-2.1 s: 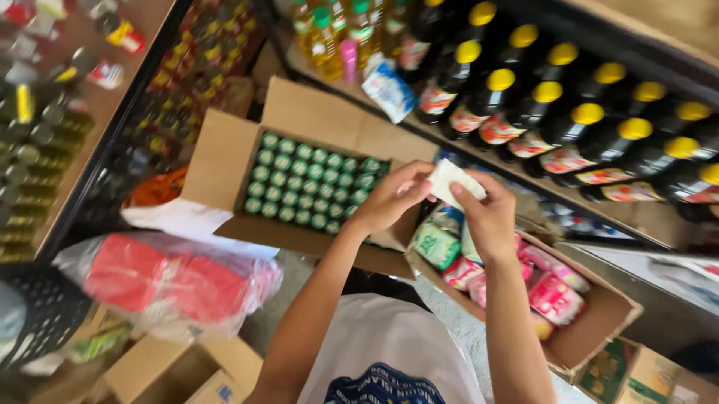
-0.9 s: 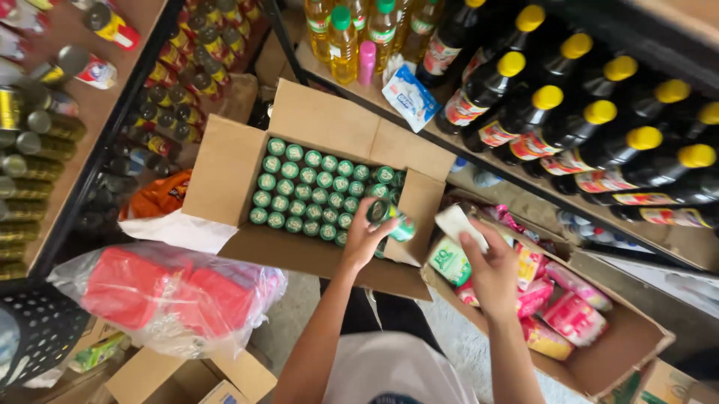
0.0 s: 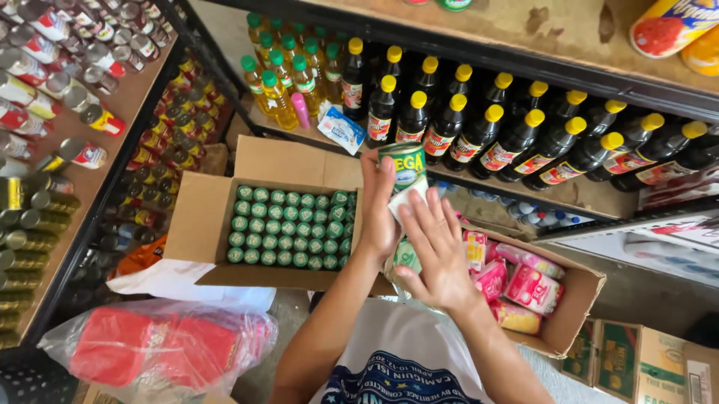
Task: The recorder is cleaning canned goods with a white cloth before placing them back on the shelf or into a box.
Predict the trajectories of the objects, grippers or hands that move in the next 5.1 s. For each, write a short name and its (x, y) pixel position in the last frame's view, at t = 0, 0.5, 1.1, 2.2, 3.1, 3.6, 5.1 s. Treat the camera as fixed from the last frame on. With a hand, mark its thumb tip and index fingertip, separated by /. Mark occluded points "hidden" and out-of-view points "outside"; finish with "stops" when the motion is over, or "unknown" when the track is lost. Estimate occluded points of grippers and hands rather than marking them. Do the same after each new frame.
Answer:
white cloth: (407, 200) (420, 198) (443, 165) (449, 175) (448, 172) (441, 168) (435, 175)
green Mega sardine can: (403, 175) (421, 177) (430, 195) (440, 179) (434, 203) (423, 196) (423, 191)
left hand: (387, 162)/(395, 152) (396, 166)/(421, 155) (424, 175)/(434, 172) (421, 155)/(448, 159) (430, 181)/(445, 175) (427, 172)/(422, 168) (412, 162)/(423, 155)
right hand: (394, 273)/(402, 209) (405, 269)/(409, 211) (431, 231)/(445, 163) (430, 238)/(446, 181) (435, 234)/(446, 176) (427, 236)/(438, 174) (429, 239)/(436, 180)

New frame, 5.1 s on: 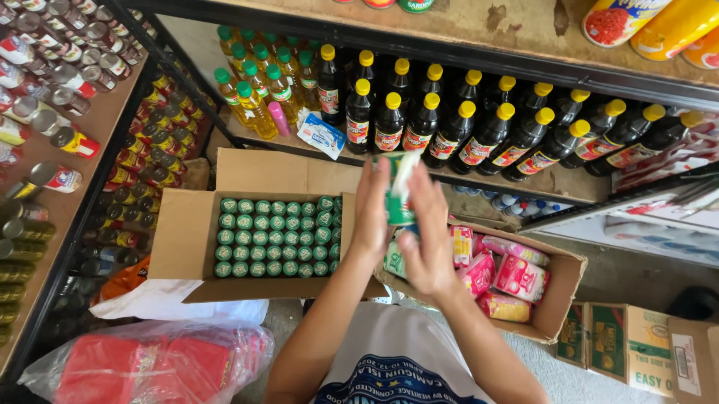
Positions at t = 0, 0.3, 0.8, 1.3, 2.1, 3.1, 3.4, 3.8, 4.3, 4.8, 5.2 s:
white cloth: (406, 175) (414, 172) (417, 173) (414, 179) (395, 203) (397, 195) (408, 184) (420, 163) (407, 173) (408, 171) (412, 154)
green Mega sardine can: (398, 191) (407, 202) (404, 206) (405, 200) (380, 171) (396, 177) (392, 178) (406, 184) (390, 181) (392, 182) (398, 189)
left hand: (384, 163)/(397, 155) (391, 174)/(411, 172) (390, 174)/(405, 165) (392, 168)/(408, 169) (366, 156)/(379, 155) (364, 161)/(400, 163) (377, 156)/(397, 149) (392, 157)/(412, 160) (383, 159)/(401, 157) (378, 156)/(400, 155) (378, 162)/(399, 164)
right hand: (404, 239)/(408, 179) (404, 238)/(406, 181) (404, 243)/(405, 191) (400, 239)/(401, 193) (389, 269)/(388, 219) (395, 254)/(382, 211) (411, 247)/(402, 193) (428, 222)/(420, 165) (414, 235)/(406, 182) (404, 237)/(402, 185) (410, 217)/(408, 165)

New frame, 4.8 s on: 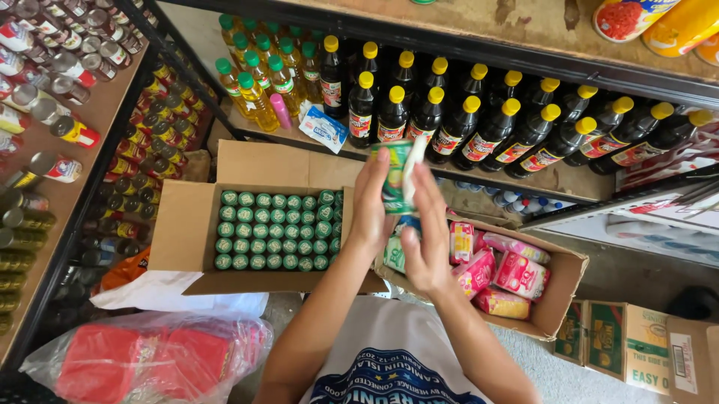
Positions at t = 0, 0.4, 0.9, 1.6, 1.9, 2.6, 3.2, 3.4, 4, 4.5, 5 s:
white cloth: (413, 166) (418, 149) (420, 157) (403, 190) (412, 184) (435, 155) (436, 180) (430, 198) (417, 201) (415, 203) (401, 207)
green Mega sardine can: (397, 177) (403, 184) (403, 184) (404, 166) (396, 172) (414, 185) (411, 188) (401, 189) (399, 198) (398, 196) (405, 191)
left hand: (384, 150)/(406, 150) (383, 156)/(404, 159) (389, 159)/(407, 160) (383, 151)/(408, 148) (388, 157)/(405, 150) (402, 157)/(420, 160) (442, 213)/(421, 160) (429, 207)/(417, 162) (431, 205)/(427, 169) (421, 207)/(419, 171) (423, 211)/(414, 172)
right hand: (408, 232)/(407, 180) (415, 213)/(414, 160) (412, 226)/(411, 171) (394, 256)/(387, 207) (406, 247)/(405, 196) (411, 217)/(436, 161) (440, 195)/(440, 186) (426, 219)/(422, 204) (416, 219)/(409, 207) (415, 214)/(404, 206) (403, 231)/(395, 208)

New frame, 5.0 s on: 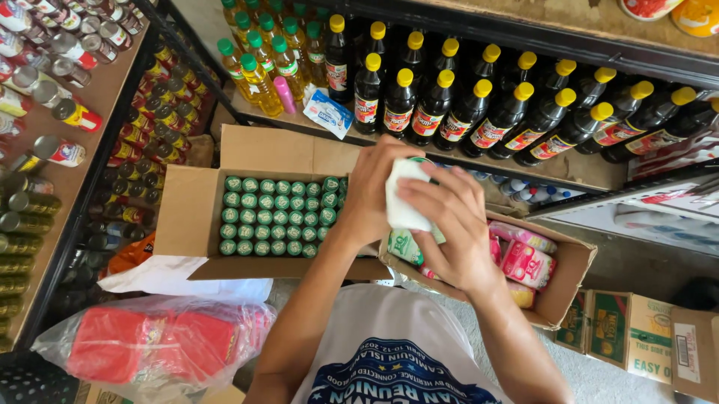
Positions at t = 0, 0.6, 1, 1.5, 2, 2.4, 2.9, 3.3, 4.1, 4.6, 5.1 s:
white cloth: (407, 194) (422, 194) (416, 194) (391, 202) (406, 177) (409, 177) (434, 159) (419, 171) (401, 151) (407, 149) (399, 150)
green Mega sardine can: (411, 177) (411, 178) (410, 175) (390, 154) (400, 164) (396, 168) (406, 179) (386, 150) stops
left hand: (429, 198)/(420, 157) (425, 187)/(423, 156) (434, 201)/(425, 156) (373, 136)/(397, 128) (386, 147)/(396, 140) (400, 139)/(388, 130) (406, 160)/(415, 152) (373, 137)/(408, 134) (368, 136)/(406, 139) (362, 139)/(399, 139) (385, 135)/(414, 138)
right hand: (409, 219)/(400, 195) (427, 202)/(415, 189) (424, 203)/(410, 198) (390, 250)/(393, 199) (399, 234)/(408, 176) (399, 236)/(411, 181) (423, 223)/(431, 168) (409, 202)/(411, 172) (393, 209)/(390, 162) (408, 194)/(400, 160) (404, 184)/(387, 167)

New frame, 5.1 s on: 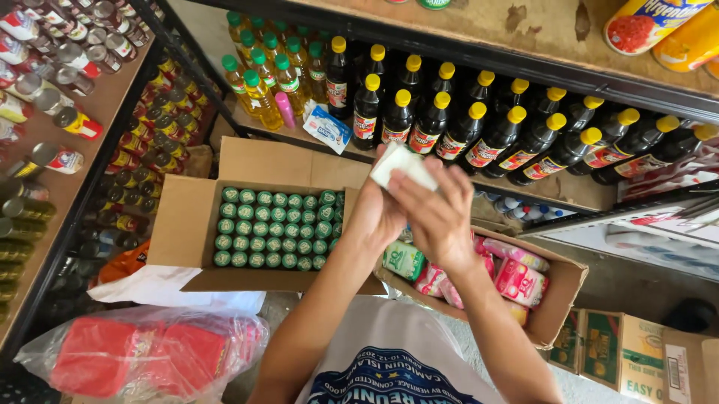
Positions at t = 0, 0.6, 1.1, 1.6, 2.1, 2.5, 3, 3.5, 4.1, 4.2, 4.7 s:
white cloth: (401, 168) (395, 187) (418, 179) (466, 144) (511, 111) outside outside outside (436, 109) (407, 144) (376, 221)
green Mega sardine can: (391, 171) (397, 168) (399, 185) (433, 155) (498, 82) outside outside outside hidden hidden hidden
left hand: (387, 152)/(415, 156) (371, 154)/(400, 156) (384, 157)/(404, 154) (418, 126)/(440, 114) (453, 63)/(478, 38) (448, 74)/(455, 18) (431, 86)/(439, 42) (430, 85)/(446, 31) (401, 118)/(407, 91) (370, 151)/(374, 131) (308, 228)/(307, 214)
right hand: (405, 201)/(390, 184) (383, 233)/(384, 193) (397, 220)/(418, 178) (456, 177)/(450, 150) (467, 111)/(502, 80) outside outside outside (442, 114)/(442, 66) (409, 149)/(405, 118) (378, 224)/(384, 207)

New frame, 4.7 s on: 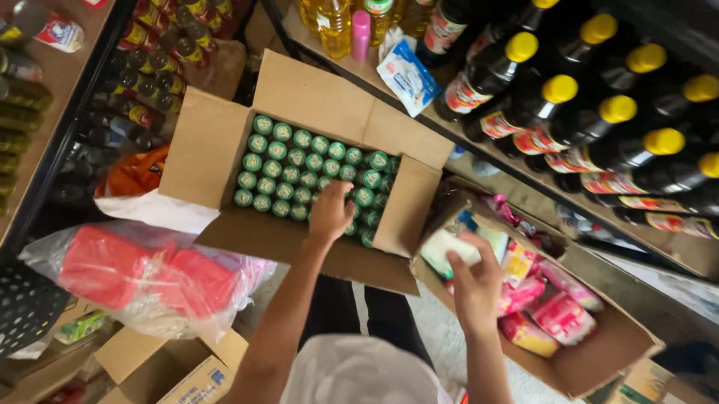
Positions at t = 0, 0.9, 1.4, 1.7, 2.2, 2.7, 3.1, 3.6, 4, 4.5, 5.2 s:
white cloth: (449, 249) (451, 212) (515, 268) outside outside outside outside (483, 337) (434, 309) (423, 307) (584, 319)
green Mega sardine can: hidden (383, 179) (515, 240) (639, 378) outside outside (572, 343) (484, 282) (430, 288) (439, 254) (513, 296)
left hand: (349, 203)/(350, 186) (384, 182)/(374, 159) (524, 207)/(535, 217) (697, 356)/(691, 366) outside outside (601, 334)/(608, 299) (478, 268)/(499, 246) (423, 261)/(468, 247) (417, 235)/(448, 222) (540, 273)/(529, 216)
right hand: (452, 254)/(465, 234) (453, 218)/(462, 207) (468, 322)/(492, 270) outside/(650, 403) outside outside outside (377, 383)/(459, 342) (344, 381)/(417, 315) (341, 373)/(399, 312) (500, 385)/(572, 301)

